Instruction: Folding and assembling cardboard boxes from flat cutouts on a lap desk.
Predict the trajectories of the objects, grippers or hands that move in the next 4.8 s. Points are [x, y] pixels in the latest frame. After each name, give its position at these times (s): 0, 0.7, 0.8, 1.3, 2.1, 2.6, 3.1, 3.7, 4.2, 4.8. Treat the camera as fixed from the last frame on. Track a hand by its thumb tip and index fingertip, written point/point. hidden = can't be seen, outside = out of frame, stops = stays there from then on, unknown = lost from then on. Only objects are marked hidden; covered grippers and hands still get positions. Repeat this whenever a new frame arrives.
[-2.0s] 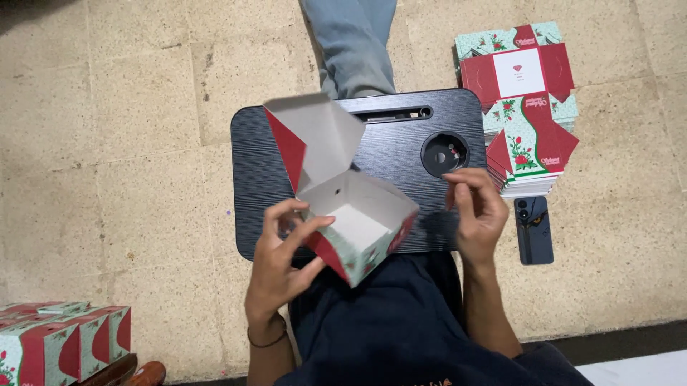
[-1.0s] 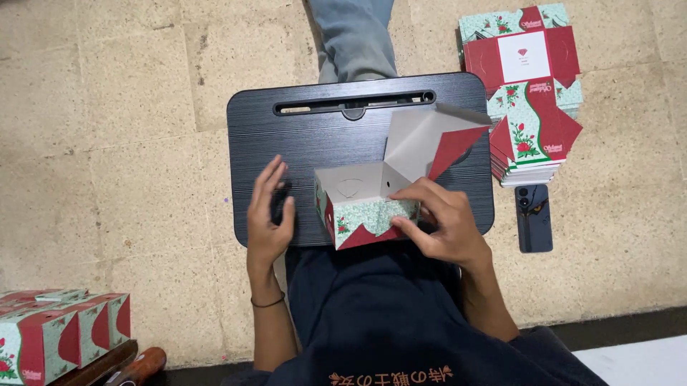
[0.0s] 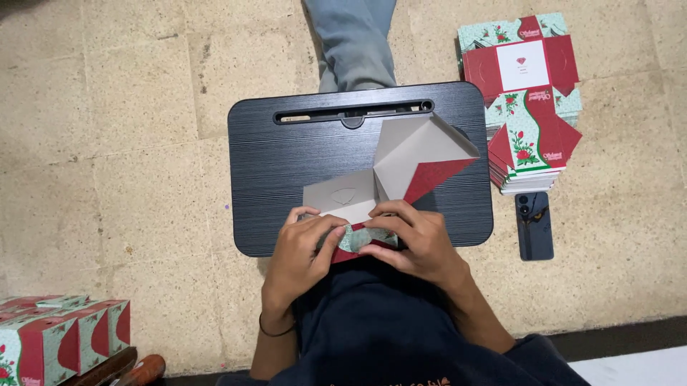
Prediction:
red and green floral cardboard box: [370, 204] [366, 199] [366, 199] [368, 198] [373, 197] [371, 198] [370, 200] [370, 201] [371, 183] [375, 184]
left hand: [344, 228]/[350, 229] [341, 222]/[349, 222] [342, 220]/[351, 220] [346, 219]/[352, 218] [356, 214]/[362, 213] [356, 236]/[334, 222] [355, 225]/[335, 206] [305, 220]/[324, 193] [337, 206]/[339, 206] [342, 196]/[328, 178]
right hand: [360, 242]/[364, 225] [370, 227]/[386, 211] [369, 226]/[385, 209] [373, 223]/[376, 205] [375, 219]/[372, 214] [379, 217]/[374, 212] [377, 219]/[373, 216] [386, 217]/[385, 220] [409, 184]/[400, 188] [410, 184]/[420, 157]

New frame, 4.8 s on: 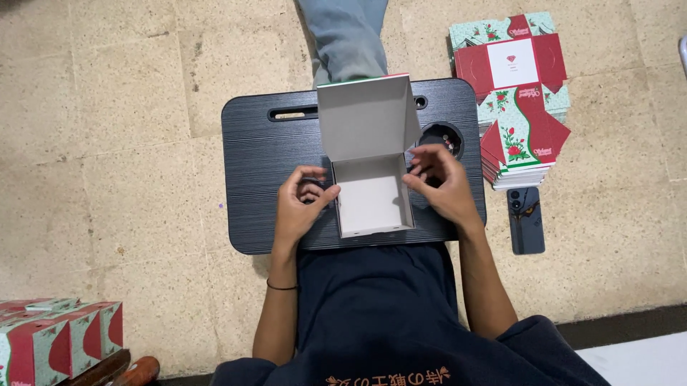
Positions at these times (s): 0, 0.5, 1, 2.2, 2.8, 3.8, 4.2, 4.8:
red and green floral cardboard box: [369, 177] [370, 179] [371, 178] [372, 186] [377, 199] [381, 203] [376, 211] [375, 217]
left hand: [337, 189]/[323, 172] [332, 189]/[327, 172] [333, 186]/[327, 169] [333, 172]/[336, 149] [351, 218]/[344, 156] [358, 252]/[345, 175] [353, 260]/[337, 168] [351, 262]/[336, 171]
right hand: [404, 177]/[414, 150] [405, 178]/[409, 155] [405, 179]/[413, 158] [412, 171]/[387, 139] [412, 200]/[391, 151] [418, 216]/[392, 173] [415, 195]/[396, 160] [409, 200]/[395, 167]

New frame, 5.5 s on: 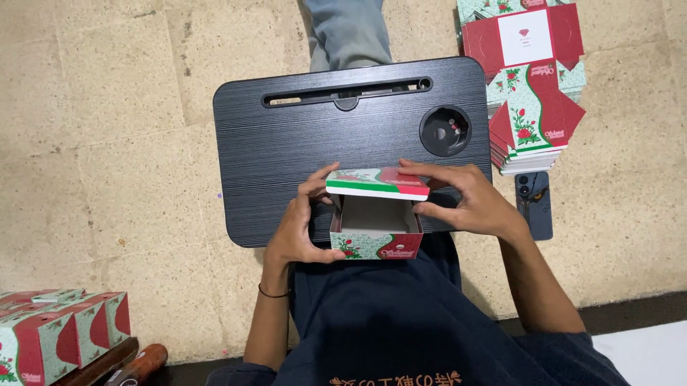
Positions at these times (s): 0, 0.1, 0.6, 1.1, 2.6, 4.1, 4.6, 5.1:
right hand: [414, 209]/[398, 170] [414, 209]/[398, 170] [415, 208]/[400, 170] [415, 207]/[400, 171] [418, 189]/[408, 152] [418, 208]/[406, 164] stops

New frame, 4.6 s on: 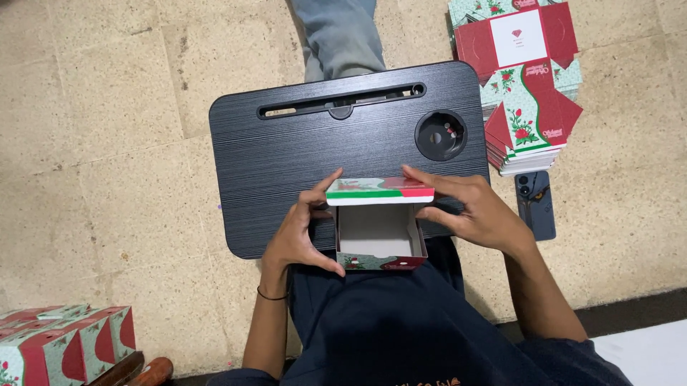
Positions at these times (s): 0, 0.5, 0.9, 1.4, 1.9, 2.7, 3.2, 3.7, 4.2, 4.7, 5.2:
red and green floral cardboard box: [379, 223] [380, 223] [380, 223] [380, 223] [381, 220] [369, 199] [363, 202] [363, 195] [370, 202] [338, 203] [368, 197]
left hand: [346, 277]/[330, 204] [345, 277]/[334, 202] [345, 277]/[335, 203] [346, 276]/[335, 203] [346, 275]/[337, 187] [342, 270]/[338, 192] [346, 242]/[333, 190] [347, 240]/[325, 213] [352, 233]/[353, 224] [298, 222]/[303, 210] [315, 228]/[293, 184]
right hand: [417, 212]/[402, 168] [418, 213]/[402, 168] [418, 216]/[402, 172] [420, 223]/[401, 180] [422, 228]/[401, 188] [405, 236]/[392, 203] [396, 230]/[388, 195] [391, 224]/[411, 172] [379, 223]/[375, 216] [381, 233]/[390, 176] [378, 233]/[402, 222]

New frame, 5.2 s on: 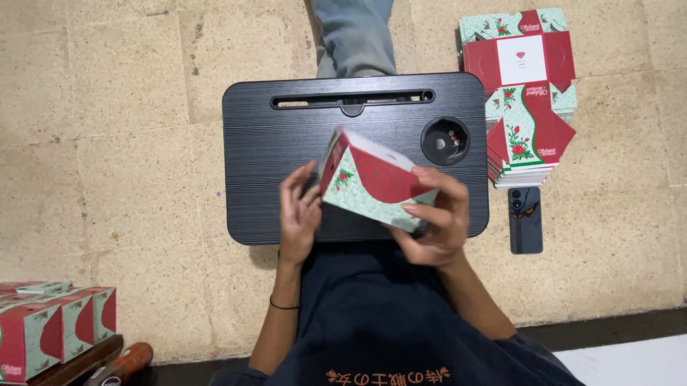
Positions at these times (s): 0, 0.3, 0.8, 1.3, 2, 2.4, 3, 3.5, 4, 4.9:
red and green floral cardboard box: [376, 184] [331, 199] [92, 224] [109, 261] outside outside hidden hidden hidden hidden
flat floral cardboard box cutout: [523, 88] [523, 88] [523, 88] [523, 88] [523, 88] [523, 88] [523, 88] [502, 90] [523, 70] [382, 179]
black lap desk: [355, 159] [355, 159] [355, 159] [355, 159] [355, 159] [355, 159] [355, 159] [355, 159] [355, 159] [347, 175]
left hand: [319, 213]/[300, 170] [324, 228]/[297, 183] [160, 227]/[38, 221] [152, 267]/[98, 236] [10, 336]/outside [6, 329]/outside [264, 176]/[238, 137] [292, 167]/[268, 134] [288, 171]/[263, 140] [235, 182]/[235, 205]
right hand: [382, 221]/[407, 210] [340, 255]/[373, 253] [354, 215]/[372, 191] [365, 204]/[375, 180] [364, 204]/[375, 180] [372, 205]/[384, 180] [491, 162]/[513, 141] [472, 154]/[488, 140] [546, 129]/[537, 132] [302, 225]/[313, 198]

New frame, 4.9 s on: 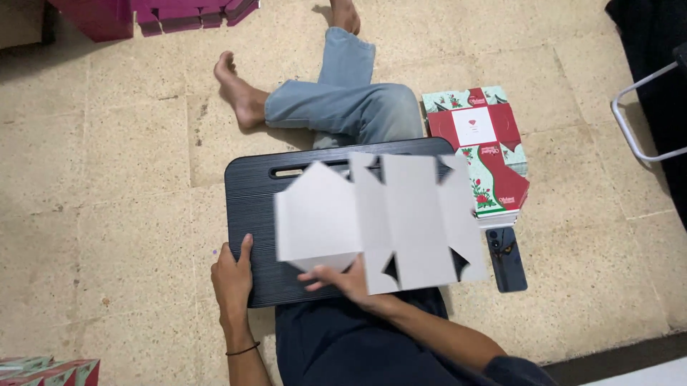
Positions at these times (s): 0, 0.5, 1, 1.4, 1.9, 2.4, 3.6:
flat floral cardboard box cutout: [381, 222] [345, 233] [345, 233] [343, 228] [330, 235] [331, 235] [327, 227]
black lap desk: [349, 222] [350, 225] [346, 227] [348, 223] [334, 229] [340, 228] [337, 223]
left hand: [247, 233]/[245, 256] [243, 250]/[251, 262] [243, 247]/[251, 247] [245, 234]/[249, 247] [242, 246]/[240, 267] [247, 242]/[245, 264] [239, 239]/[243, 249]
right hand: [313, 267]/[320, 244] [296, 375]/[282, 327] [430, 200]/[449, 173] [446, 194]/[458, 167] [431, 194]/[441, 166] [438, 195]/[448, 168] [430, 186]/[440, 162]

